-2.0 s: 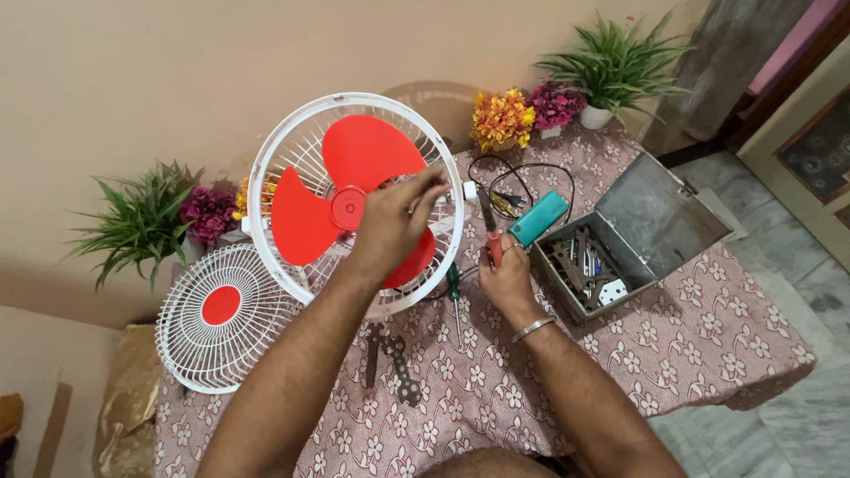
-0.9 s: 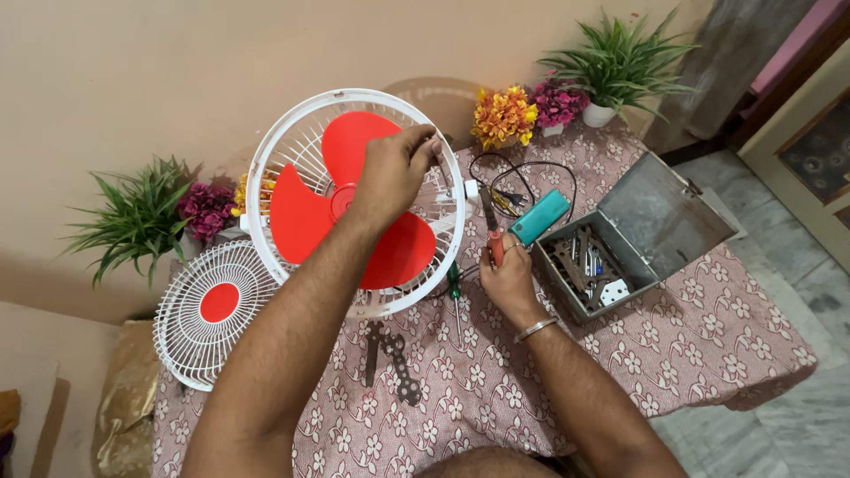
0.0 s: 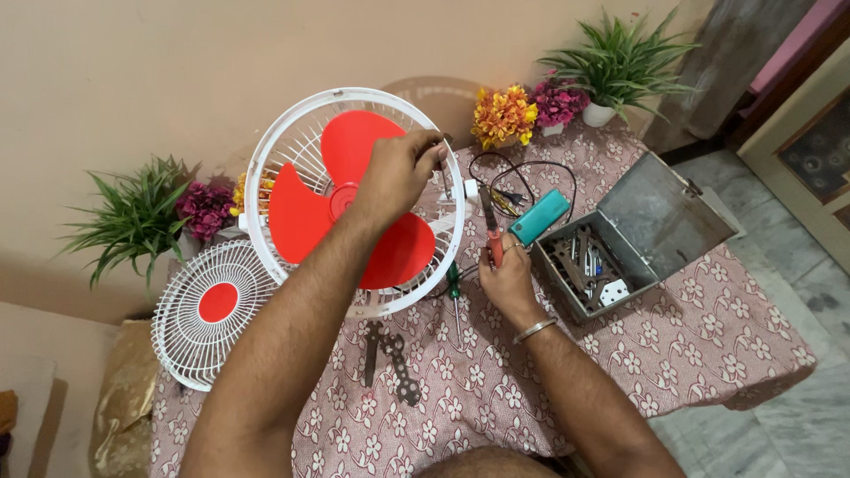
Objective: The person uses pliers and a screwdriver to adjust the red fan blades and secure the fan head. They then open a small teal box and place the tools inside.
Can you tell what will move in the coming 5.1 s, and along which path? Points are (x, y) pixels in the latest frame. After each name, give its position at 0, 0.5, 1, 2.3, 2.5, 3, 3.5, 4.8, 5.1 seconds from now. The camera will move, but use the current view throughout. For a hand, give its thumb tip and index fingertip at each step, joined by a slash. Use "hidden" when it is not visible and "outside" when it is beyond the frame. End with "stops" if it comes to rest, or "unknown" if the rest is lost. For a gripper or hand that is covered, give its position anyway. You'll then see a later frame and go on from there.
white table fan with red blades: (355, 203) (352, 204) (352, 206) (356, 205) (358, 207) (352, 195) (352, 195) (363, 191) (368, 189)
red-handled pliers: (494, 236) (493, 235) (493, 238) (497, 240) (500, 244) (502, 283) (517, 326) stops
small dark open-ended spanner: (441, 167) (437, 172) (437, 175) (440, 172) (392, 132) (293, 368) hidden hidden hidden
left hand: (442, 148)/(442, 138) (435, 162)/(433, 140) (436, 166)/(432, 147) (430, 155)/(431, 136) (395, 127)/(391, 104) (295, 383)/(293, 364) (270, 320)/(228, 293) (260, 206)/(259, 183) (264, 216)/(273, 211)
right hand: (482, 251)/(493, 252) (482, 253)/(493, 251) (482, 257)/(491, 255) (483, 254)/(490, 252) (489, 257)/(489, 256) (497, 304)/(507, 291) (475, 251)/(495, 216) (444, 199)/(469, 137) (480, 147)/(468, 132)

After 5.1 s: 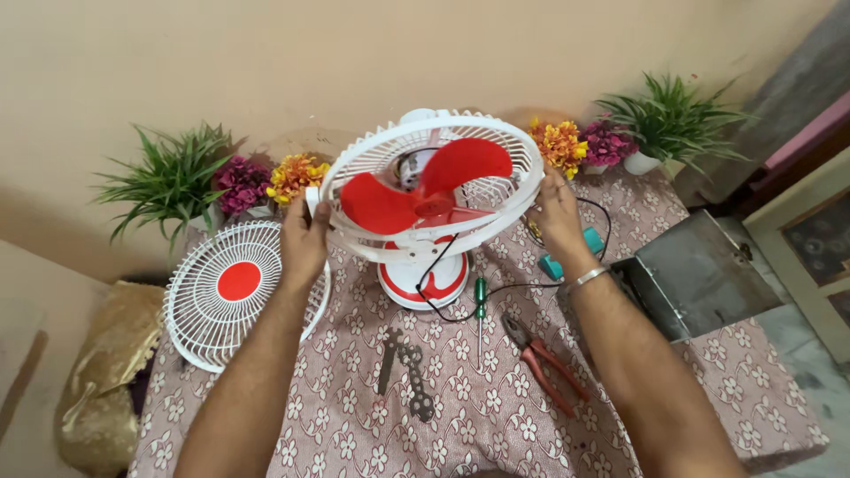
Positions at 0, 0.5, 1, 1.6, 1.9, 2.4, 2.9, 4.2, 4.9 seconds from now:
left hand: (324, 203)/(328, 200) (306, 213)/(321, 208) (295, 215)/(318, 221) (251, 214)/(272, 180) (251, 218)/(270, 185) (254, 220)/(275, 188) (269, 208)/(275, 166) (334, 178)/(330, 161) (310, 200)/(322, 171)
right hand: (549, 178)/(534, 162) (532, 171)/(519, 160) (531, 166)/(524, 155) (582, 177)/(552, 162) (583, 177)/(550, 163) (585, 178)/(546, 167) (512, 211)/(537, 168) (540, 179)/(515, 166) (529, 157)/(522, 145)

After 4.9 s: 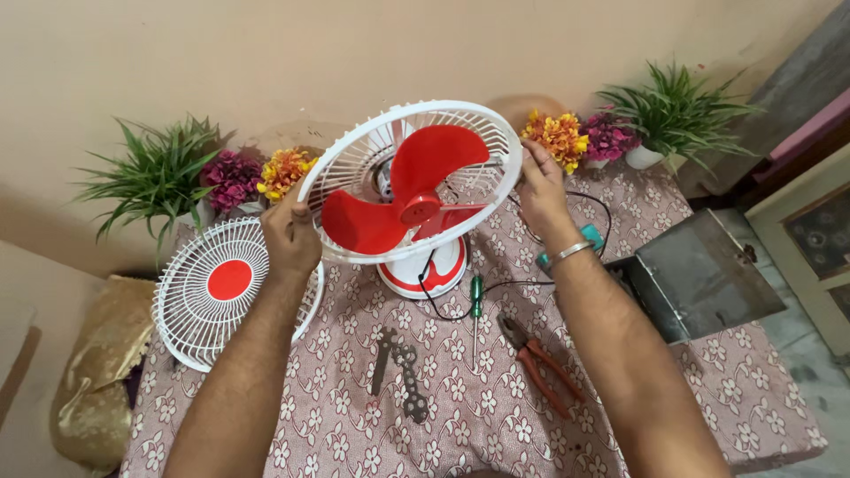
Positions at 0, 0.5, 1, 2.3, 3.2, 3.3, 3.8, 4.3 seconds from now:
white table fan with red blades: (413, 190) (413, 191) (391, 200) (437, 188) (426, 179) (424, 178) (425, 196) (421, 198)
left hand: (297, 202)/(310, 169) (298, 202)/(309, 172) (260, 221)/(285, 237) (329, 183)/(336, 170) (306, 154)/(326, 166) (305, 150)/(326, 174) (311, 154)/(329, 178) (254, 162)/(287, 150)
right hand: (527, 153)/(519, 140) (526, 152)/(511, 146) (510, 172)/(498, 152) (542, 179)/(536, 160) (536, 167)/(519, 154) (535, 169)/(520, 154) (535, 171)/(525, 153) (526, 174)/(521, 157)

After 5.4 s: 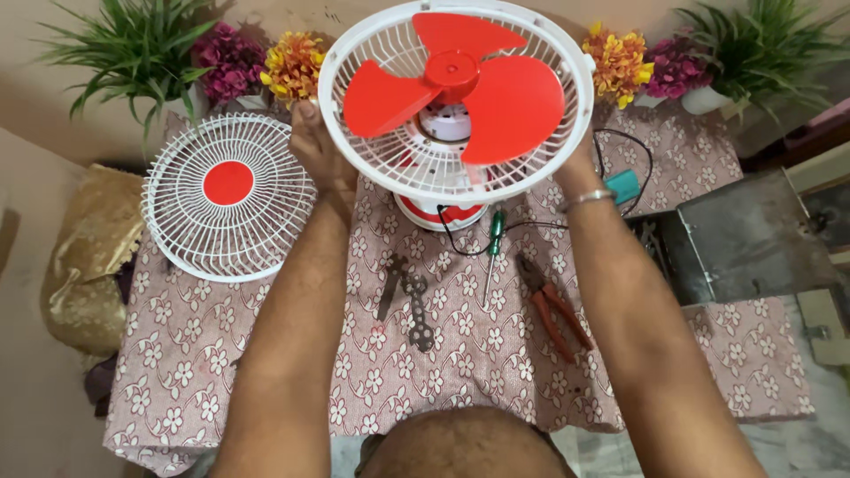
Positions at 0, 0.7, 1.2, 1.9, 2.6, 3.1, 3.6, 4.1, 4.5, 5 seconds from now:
white table fan with red blades: (454, 109) (457, 111) (457, 112) (454, 112) (459, 112) (457, 87) (457, 85) (457, 97) (451, 95) (453, 85)
green-handled screwdriver: (493, 255) (519, 238) (544, 232) (515, 207) (526, 209) (554, 202) (548, 161) (543, 140) (565, 166) (502, 153)
left hand: (307, 108)/(334, 114) (447, 197)/(442, 185) (461, 174)/(456, 158) (463, 167)/(457, 142) (411, 183)/(414, 191) (406, 182)/(415, 202) (398, 179)/(357, 136) (396, 130)/(350, 118) (446, 192)/(421, 165) (462, 235)/(449, 180)
right hand: (567, 89)/(551, 78) (518, 219)/(527, 205) (554, 235)/(560, 223) (500, 195)/(508, 201) (512, 214)/(521, 198) (523, 195)/(540, 186) (507, 164)/(533, 133) (509, 124)/(533, 125) (551, 159)/(553, 157) (524, 143)/(504, 151)

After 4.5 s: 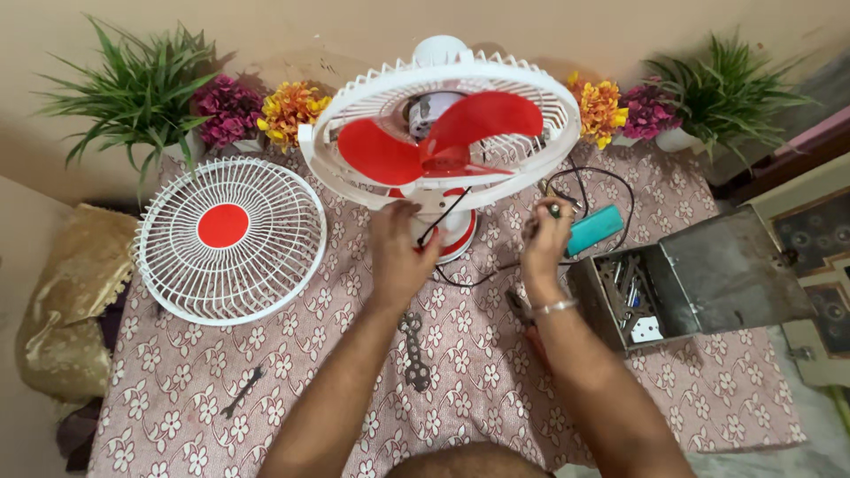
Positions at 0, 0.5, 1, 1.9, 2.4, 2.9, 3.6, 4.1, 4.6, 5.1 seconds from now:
white table fan with red blades: (442, 143) (444, 134) (445, 140) (448, 140) (449, 134) (451, 135) (446, 137) (452, 138) (469, 138) (456, 139)
green-handled screwdriver: (551, 210) (492, 199) (476, 191) (456, 181) (447, 191) (449, 194) (452, 198) (451, 204) (465, 207) (479, 209)
left hand: (438, 234)/(414, 208) (453, 276)/(440, 222) (452, 274)/(439, 225) (449, 201)/(454, 188) (448, 204)/(450, 199) (439, 244)/(424, 213) (442, 229)/(426, 184) (446, 221)/(438, 182) (450, 221)/(441, 183) (447, 218)/(435, 180)
right hand: (537, 203)/(540, 201) (513, 190)/(494, 197) (493, 183)/(472, 191) (441, 187)/(464, 184) (470, 193)/(450, 179) (464, 197)/(456, 178) (476, 203)/(461, 189) (478, 208)/(472, 195) (467, 207)/(479, 208) (485, 223)/(494, 217)

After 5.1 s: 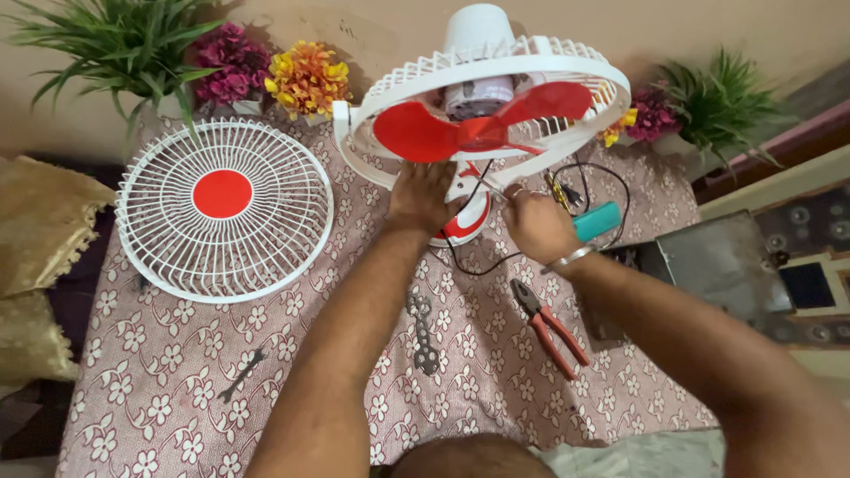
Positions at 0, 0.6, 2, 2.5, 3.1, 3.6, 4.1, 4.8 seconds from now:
white table fan with red blades: (481, 119) (472, 124) (467, 121) (483, 122) (486, 127) (454, 125) (459, 118) (459, 112)
green-handled screwdriver: (499, 193) (470, 181) (529, 185) (527, 187) (521, 189) (501, 226) (515, 281) (507, 285)
left hand: (464, 200)/(453, 161) (464, 201)/(448, 161) (461, 197)/(461, 169) (456, 203)/(455, 182) (456, 203)/(449, 189) (459, 204)/(456, 172) (455, 200)/(452, 169) (432, 212)/(424, 175)
right hand: (506, 207)/(513, 203) (463, 185)/(465, 178) (514, 167)/(515, 179) (511, 171)/(511, 182) (504, 173)/(502, 181) (506, 214)/(491, 214) (511, 295)/(511, 270) (504, 302)/(505, 276)

